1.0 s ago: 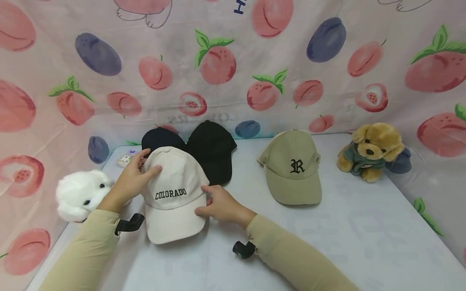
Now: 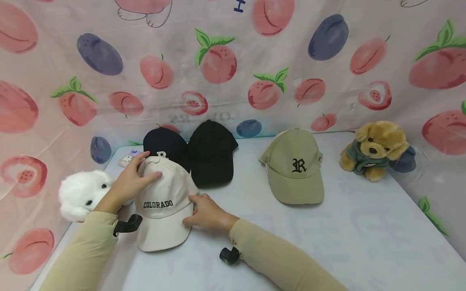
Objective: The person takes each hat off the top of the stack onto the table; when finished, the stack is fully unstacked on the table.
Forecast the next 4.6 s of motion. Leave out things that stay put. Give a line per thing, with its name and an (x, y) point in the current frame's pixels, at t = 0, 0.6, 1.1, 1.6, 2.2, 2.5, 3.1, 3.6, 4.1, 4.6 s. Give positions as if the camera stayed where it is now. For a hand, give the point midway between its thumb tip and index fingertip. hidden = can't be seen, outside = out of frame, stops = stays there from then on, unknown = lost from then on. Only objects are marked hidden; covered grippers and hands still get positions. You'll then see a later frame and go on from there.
left hand: (157, 160) (153, 158) (154, 157) (155, 153) (181, 154) (199, 156) (233, 166) (262, 161) (273, 151) (283, 150)
right hand: (189, 208) (181, 212) (180, 213) (184, 210) (218, 196) (238, 194) (285, 185) (311, 177) (315, 179) (313, 183)

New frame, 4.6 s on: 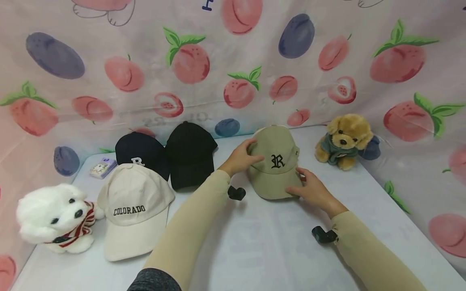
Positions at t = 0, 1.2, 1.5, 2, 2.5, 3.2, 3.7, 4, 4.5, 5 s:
khaki cap with letter R: (274, 162) (276, 166) (277, 168) (277, 171) (272, 174) (261, 177) (254, 181) (248, 183) (237, 188) (228, 192)
left hand: (261, 147) (264, 145) (267, 142) (268, 139) (265, 142) (257, 142) (250, 144) (244, 146) (233, 150) (222, 153)
right hand: (292, 177) (294, 175) (296, 175) (296, 174) (293, 175) (283, 178) (277, 182) (273, 185) (263, 191) (254, 195)

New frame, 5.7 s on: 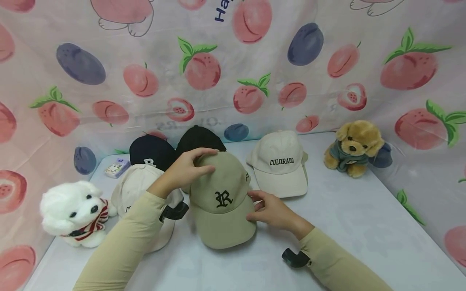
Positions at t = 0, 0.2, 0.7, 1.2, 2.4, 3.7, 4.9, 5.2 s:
khaki cap with letter R: (221, 199) (218, 200) (209, 203) (204, 204) (198, 203) (196, 198) stops
left hand: (218, 160) (215, 161) (206, 164) (202, 165) (194, 166) (204, 158) (261, 159) (266, 158)
right hand: (249, 205) (245, 207) (236, 211) (231, 214) (224, 212) (241, 202) (295, 183) (297, 181)

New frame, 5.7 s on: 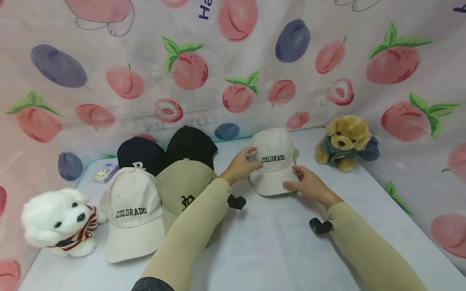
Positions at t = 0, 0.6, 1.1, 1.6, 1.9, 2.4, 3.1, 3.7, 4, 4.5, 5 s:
white COLORADO cap: (273, 161) (276, 162) (284, 165) (289, 167) (292, 170) (288, 170) (274, 171) (267, 172) (264, 173) (259, 179) (254, 182)
left hand: (261, 156) (263, 158) (272, 161) (276, 161) (279, 161) (272, 160) (258, 158) (254, 158) (254, 158) (249, 158) (246, 158)
right hand: (289, 174) (292, 174) (301, 176) (305, 176) (306, 175) (302, 174) (288, 174) (281, 175) (279, 177) (275, 180) (271, 184)

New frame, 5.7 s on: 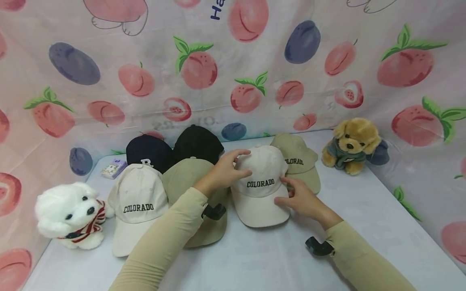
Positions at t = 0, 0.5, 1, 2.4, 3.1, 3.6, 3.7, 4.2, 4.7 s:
white COLORADO cap: (260, 185) (254, 187) (252, 188) (250, 196) stops
khaki COLORADO cap: (296, 162) (296, 162) (296, 162) (296, 162) (293, 163) (292, 163) (293, 163) (289, 159) (284, 154)
left hand: (252, 161) (248, 164) (242, 165) (238, 173) stops
right hand: (278, 187) (272, 191) (269, 194) (272, 199) (306, 177) (308, 181) (308, 180) (306, 176) (301, 171)

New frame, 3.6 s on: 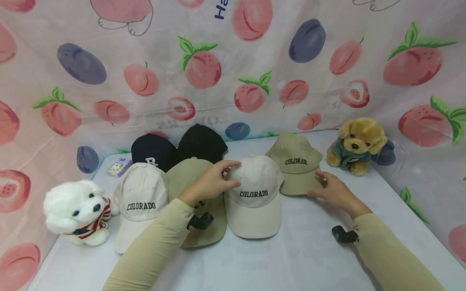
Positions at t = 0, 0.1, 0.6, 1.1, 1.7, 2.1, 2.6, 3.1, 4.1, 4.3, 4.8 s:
khaki COLORADO cap: (296, 162) (296, 162) (293, 159) (289, 154) (279, 149) (272, 148) (264, 147) (261, 146) (255, 144) (254, 144) (251, 144)
right hand: (312, 181) (312, 180) (309, 176) (305, 171) (296, 165) (290, 163) (284, 159) (285, 155) (276, 151) (275, 151) (270, 150)

